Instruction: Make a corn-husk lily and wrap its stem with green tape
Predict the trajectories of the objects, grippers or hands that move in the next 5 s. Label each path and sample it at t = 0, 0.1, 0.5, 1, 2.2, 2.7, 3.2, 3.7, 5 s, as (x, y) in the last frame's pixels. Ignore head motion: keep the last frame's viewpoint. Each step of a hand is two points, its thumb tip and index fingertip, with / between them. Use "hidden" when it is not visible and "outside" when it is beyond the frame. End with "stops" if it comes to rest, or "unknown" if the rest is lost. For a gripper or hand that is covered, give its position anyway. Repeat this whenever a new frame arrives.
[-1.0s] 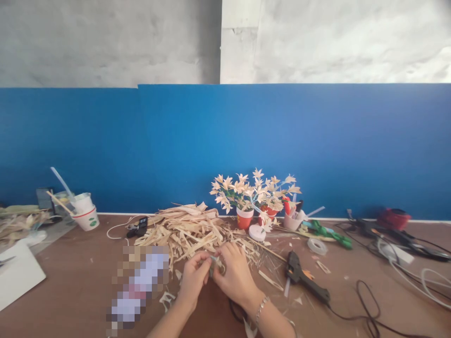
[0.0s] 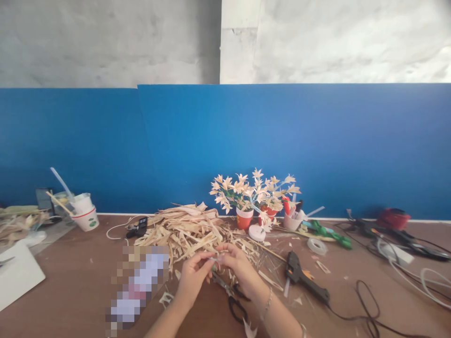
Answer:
left hand: (215, 260)/(215, 256) (215, 260)/(216, 258) (211, 255)/(211, 260) (214, 259)/(215, 262) (212, 259)/(212, 264) (213, 259)/(215, 260) (214, 261)/(214, 267) stops
right hand: (218, 259)/(218, 251) (219, 260)/(217, 252) (218, 270)/(213, 249) (220, 260)/(217, 257) (217, 264)/(214, 250) (222, 262)/(217, 261) (222, 269)/(220, 273) (221, 266)/(216, 261) (222, 265)/(219, 265)

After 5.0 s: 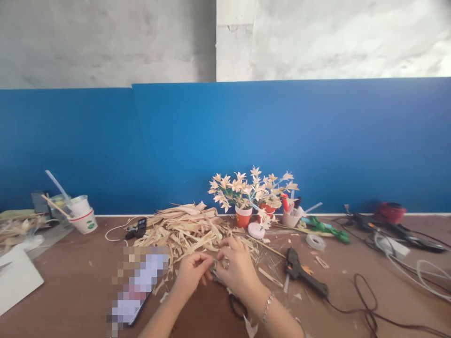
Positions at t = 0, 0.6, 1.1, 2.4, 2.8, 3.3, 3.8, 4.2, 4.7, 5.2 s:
right hand: (222, 264)/(218, 263) (220, 271)/(219, 273) (222, 263)/(218, 265) (218, 265)/(216, 269) (217, 274)/(218, 276) (220, 268)/(217, 271) (217, 273)/(217, 278) (218, 272)/(217, 277) (217, 264)/(212, 269) (216, 271)/(216, 266)

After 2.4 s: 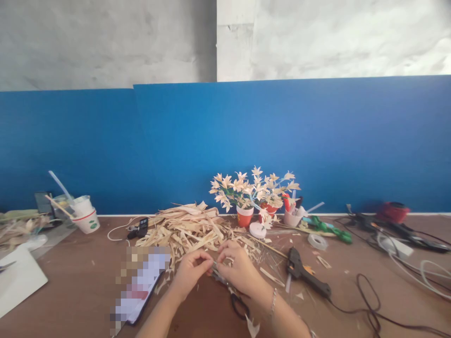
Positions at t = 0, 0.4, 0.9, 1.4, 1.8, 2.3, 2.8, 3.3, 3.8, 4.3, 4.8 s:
right hand: (220, 264)/(218, 269) (219, 273)/(220, 275) (222, 268)/(219, 271) (219, 272)/(219, 277) (220, 271)/(220, 277) (219, 263)/(214, 269) (218, 271)/(218, 266) stops

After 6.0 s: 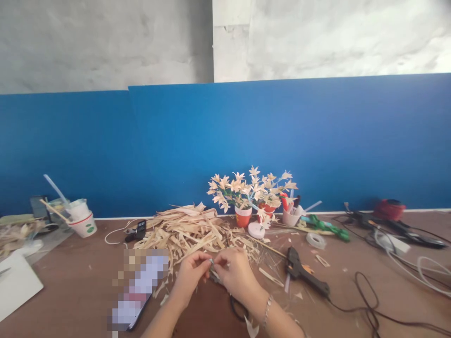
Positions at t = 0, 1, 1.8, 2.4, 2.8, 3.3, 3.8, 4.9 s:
corn-husk lily with taped stem: (213, 266) (212, 259) (213, 265) (213, 273) (215, 284) (212, 274) (212, 270) (211, 265)
left hand: (212, 260)/(212, 260) (213, 258)/(214, 259) (210, 257)/(212, 253) (211, 257)/(214, 256) (220, 270)/(219, 276) (218, 267)/(218, 261) (216, 265)/(216, 257) (215, 262)/(212, 254)
right hand: (218, 265)/(215, 271) (217, 261)/(214, 266) (207, 263)/(210, 271) (212, 262)/(213, 268) (215, 264)/(217, 268) (215, 259)/(216, 256) (214, 262)/(216, 268) (214, 259)/(214, 268)

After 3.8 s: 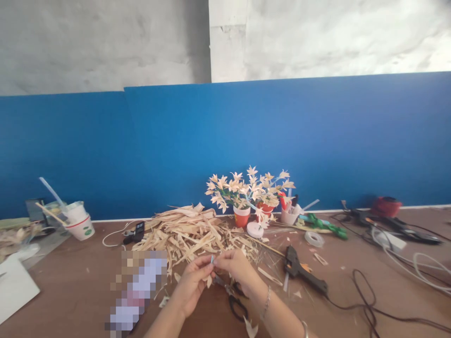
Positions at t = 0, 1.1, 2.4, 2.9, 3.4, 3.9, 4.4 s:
corn-husk lily with taped stem: (211, 270) (209, 266) stops
right hand: (212, 262)/(214, 268) (212, 260)/(212, 268) (211, 256)/(215, 262) (212, 257)/(213, 251) (216, 258)/(214, 263) (215, 258)/(214, 266) (214, 260)/(213, 267)

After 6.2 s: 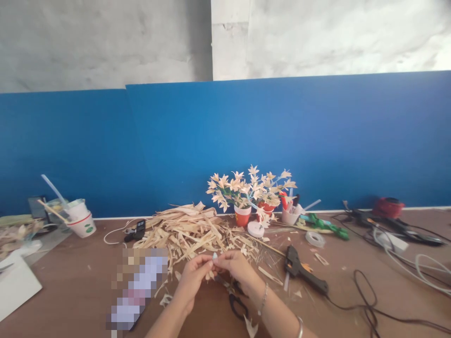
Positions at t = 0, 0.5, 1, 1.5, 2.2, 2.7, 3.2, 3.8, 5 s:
corn-husk lily with taped stem: (213, 266) (214, 264) (215, 266) (214, 266) (221, 271) (221, 273) (222, 274) (222, 277) (219, 284)
black hot glue gun: (296, 267) (296, 267) (296, 267) (296, 267) (297, 266) (296, 259) (248, 280) (248, 281) (250, 288)
left hand: (216, 261)/(217, 261) (216, 261)/(216, 263) (217, 263)/(217, 266) (215, 263)/(216, 266) (224, 269)/(222, 273) (223, 270)/(221, 272) (223, 272)/(222, 274) (224, 274)/(223, 275) (222, 279)/(220, 277)
right hand: (213, 260)/(215, 268) (216, 264)/(219, 269) (218, 258)/(217, 263) (218, 258)/(218, 263) (314, 276)/(305, 266) (288, 260)/(282, 254) (243, 281)/(244, 283) (246, 282)/(245, 284) (246, 290)/(247, 286)

